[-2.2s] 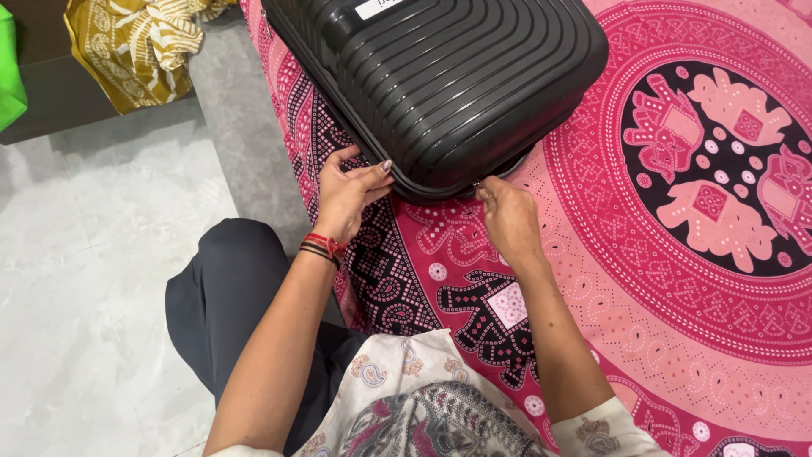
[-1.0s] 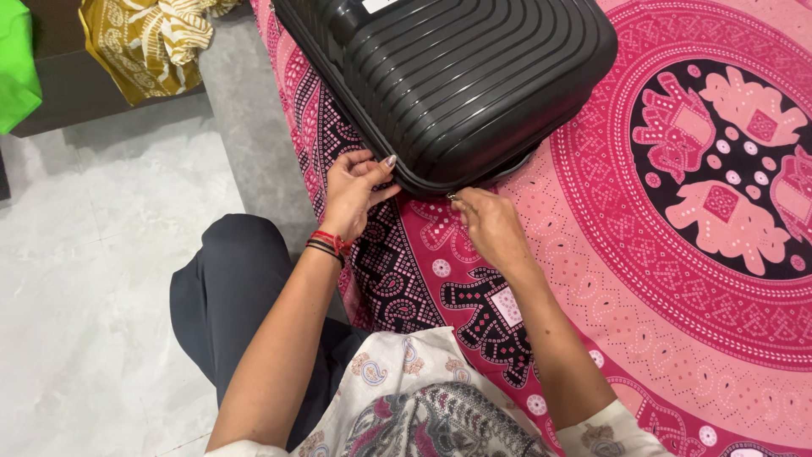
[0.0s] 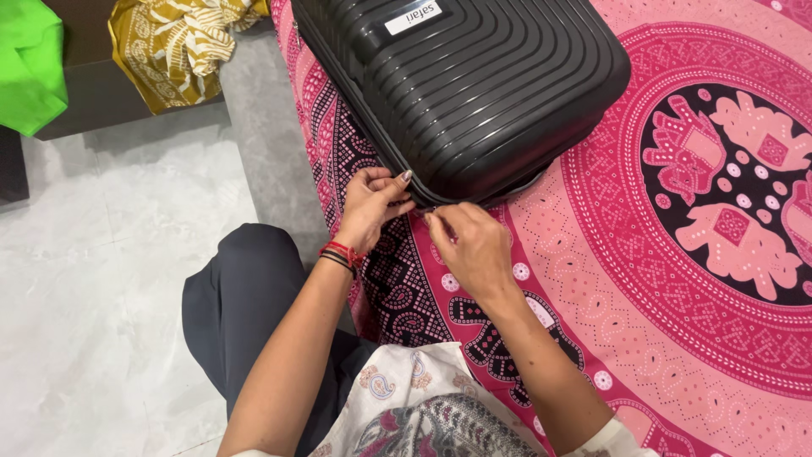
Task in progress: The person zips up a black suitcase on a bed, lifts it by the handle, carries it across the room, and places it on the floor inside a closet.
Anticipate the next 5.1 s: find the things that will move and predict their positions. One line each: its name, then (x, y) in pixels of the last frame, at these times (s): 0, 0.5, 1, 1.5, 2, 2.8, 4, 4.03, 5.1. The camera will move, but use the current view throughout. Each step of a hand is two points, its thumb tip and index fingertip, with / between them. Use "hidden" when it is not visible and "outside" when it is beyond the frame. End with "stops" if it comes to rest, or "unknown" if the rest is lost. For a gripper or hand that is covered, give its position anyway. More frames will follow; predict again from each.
black hard-shell suitcase: (462, 81) (467, 71) (479, 49) (479, 39) (476, 32) (480, 16) (511, 15) stops
left hand: (402, 175)/(392, 173) (379, 166)/(399, 169) (428, 189)/(448, 181) (398, 157)/(412, 156) (297, 41)/(303, 38) (308, 5)/(331, 25) (397, 135)/(364, 101) (395, 135)/(361, 106) (387, 122)/(341, 93)
right hand: (429, 218)/(436, 212) (431, 184)/(442, 120) (490, 183)/(501, 126) (470, 193)/(564, 153) (472, 196)/(562, 159) (522, 185)/(623, 126) (593, 176)/(593, 172) (594, 176)/(594, 172) (608, 183)/(621, 140)

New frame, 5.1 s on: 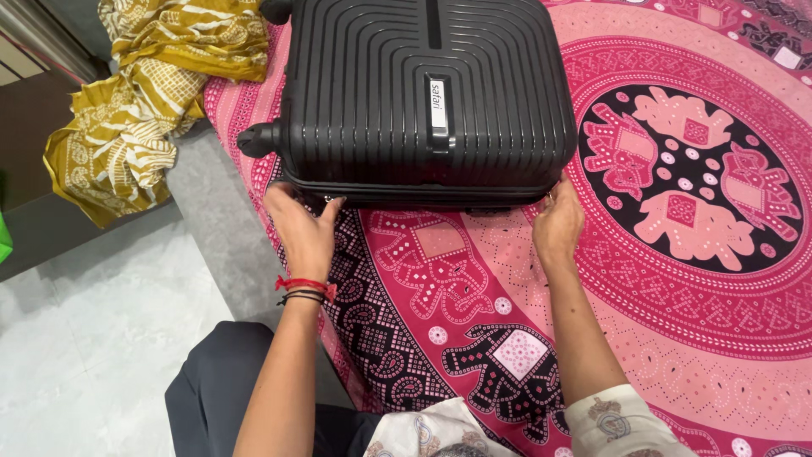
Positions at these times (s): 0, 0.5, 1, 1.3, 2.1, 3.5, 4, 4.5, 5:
left hand: (339, 200)/(288, 185) (353, 202)/(276, 164) (353, 205)/(274, 164) (350, 204)/(273, 161) (349, 210)/(273, 164) (352, 213)/(271, 165) (353, 208)/(335, 213) (334, 208)/(332, 208) (328, 208)/(335, 212)
right hand: (559, 206)/(560, 165) (548, 200)/(550, 195) (559, 207)/(548, 182) (538, 211)/(533, 215) (517, 212)/(519, 209) (499, 215)/(502, 212) (486, 217)/(495, 224) (494, 211)/(493, 223) (497, 211)/(495, 224)

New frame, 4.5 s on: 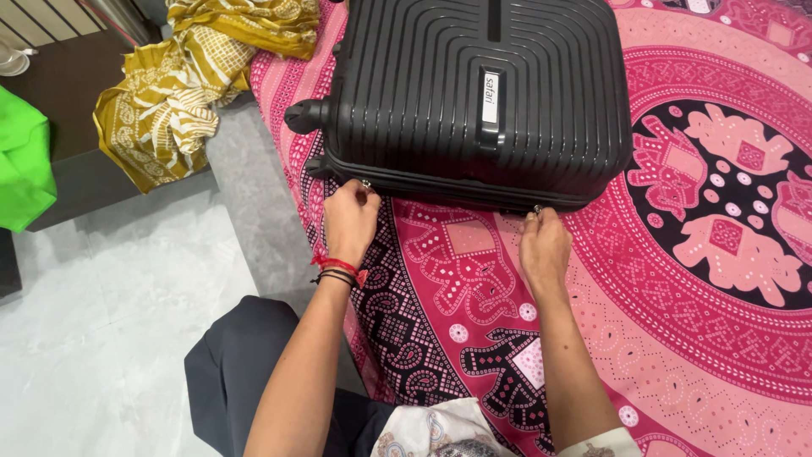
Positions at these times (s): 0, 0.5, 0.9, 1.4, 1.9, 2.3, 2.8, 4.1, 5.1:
left hand: (371, 193)/(368, 192) (366, 192)/(372, 197) (374, 197)/(378, 203) (378, 193)/(374, 199) (383, 192)/(386, 196) (393, 192)/(396, 197) (400, 194)/(403, 201) (413, 195)/(416, 195) (416, 193)/(409, 198)
right hand: (532, 214)/(529, 226) (535, 214)/(531, 228) (535, 215)/(529, 223) (539, 217)/(528, 229) (532, 219)/(519, 224) (525, 213)/(517, 222) (522, 216)/(513, 220) (492, 214)/(486, 218) (489, 204)/(488, 211)

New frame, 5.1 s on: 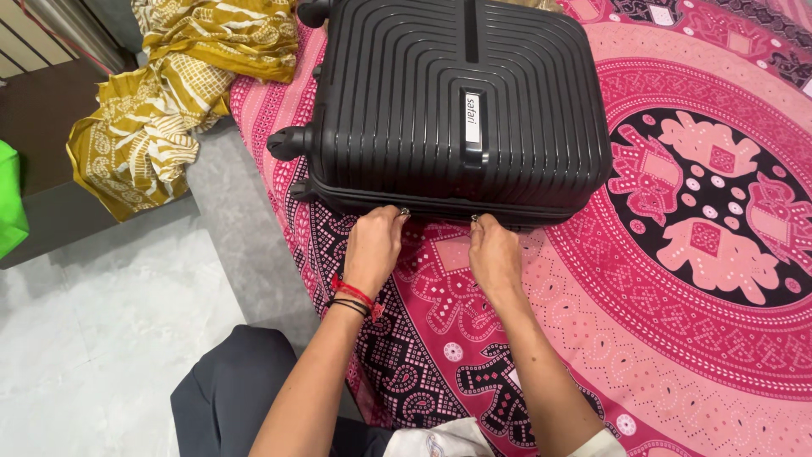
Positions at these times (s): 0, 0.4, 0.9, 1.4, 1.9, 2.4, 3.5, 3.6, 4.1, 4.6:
left hand: (403, 215)/(396, 220) (401, 214)/(396, 219) (399, 216)/(400, 217) (405, 218)/(406, 219) (403, 228)/(415, 221) (391, 207)/(399, 192) (345, 113)/(318, 123) (345, 110)/(320, 128) (340, 112)/(311, 134) (309, 110)/(281, 81)
right hand: (476, 221)/(476, 228) (477, 219)/(474, 228) (459, 220)/(460, 225) (444, 223)/(446, 233) (434, 221)/(437, 230) (443, 208)/(444, 209) (567, 124)/(610, 100) (576, 119)/(607, 98) (601, 112)/(564, 117) (578, 88)/(553, 108)

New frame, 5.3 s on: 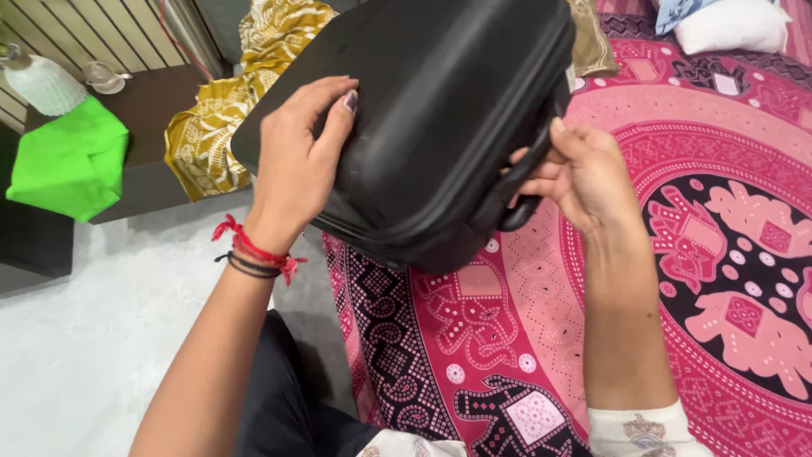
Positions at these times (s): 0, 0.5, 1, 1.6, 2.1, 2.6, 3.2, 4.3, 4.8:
black hard-shell suitcase: (412, 127) (325, 86) (260, 52) outside outside outside outside outside outside
left hand: (347, 103)/(348, 83) (395, 142)/(352, 38) (301, 81)/outside (185, 41)/outside (200, 33)/outside (180, 38)/(200, 28) (182, 16)/(190, 28) outside outside
right hand: (562, 120)/(537, 138) (404, 92)/(391, 88) (355, 116)/(326, 80) (234, 46)/(223, 17) (261, 16)/(244, 19) (213, 24)/(198, 29) (188, 7)/(173, 14) outside outside

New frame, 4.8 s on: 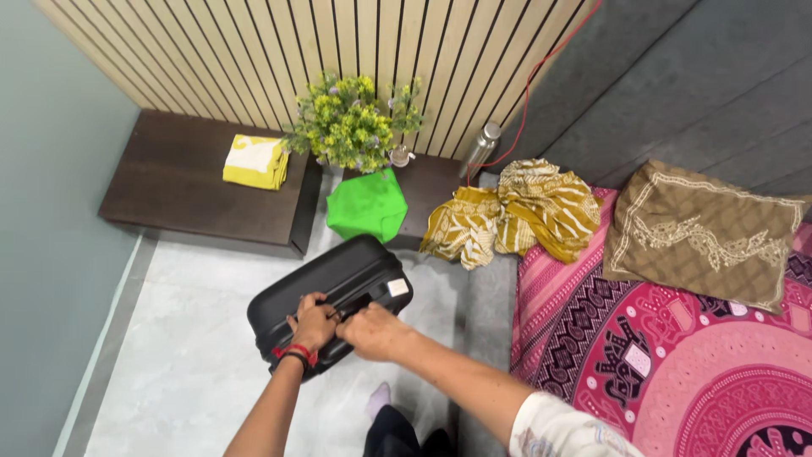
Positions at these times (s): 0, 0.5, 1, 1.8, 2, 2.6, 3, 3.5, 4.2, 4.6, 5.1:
black hard-shell suitcase: (330, 302) (339, 290) (331, 303) (325, 318) (327, 319) (327, 321) (328, 322) (327, 322) (301, 364) outside outside
left hand: (340, 318)/(338, 317) (343, 312)/(342, 309) (338, 323)/(336, 320) (327, 355)/(333, 337) (329, 356)/(335, 339) (330, 367)/(335, 340) (333, 366)/(336, 340) (336, 357)/(332, 341) (323, 400)/(292, 383) outside outside
right hand: (360, 343)/(351, 338) (352, 342)/(352, 328) (346, 353)/(345, 336) (345, 377)/(338, 362) (348, 381)/(338, 365) (354, 361)/(349, 357) (352, 361)/(347, 355) (339, 352)/(333, 336) (316, 401)/(303, 376) outside outside

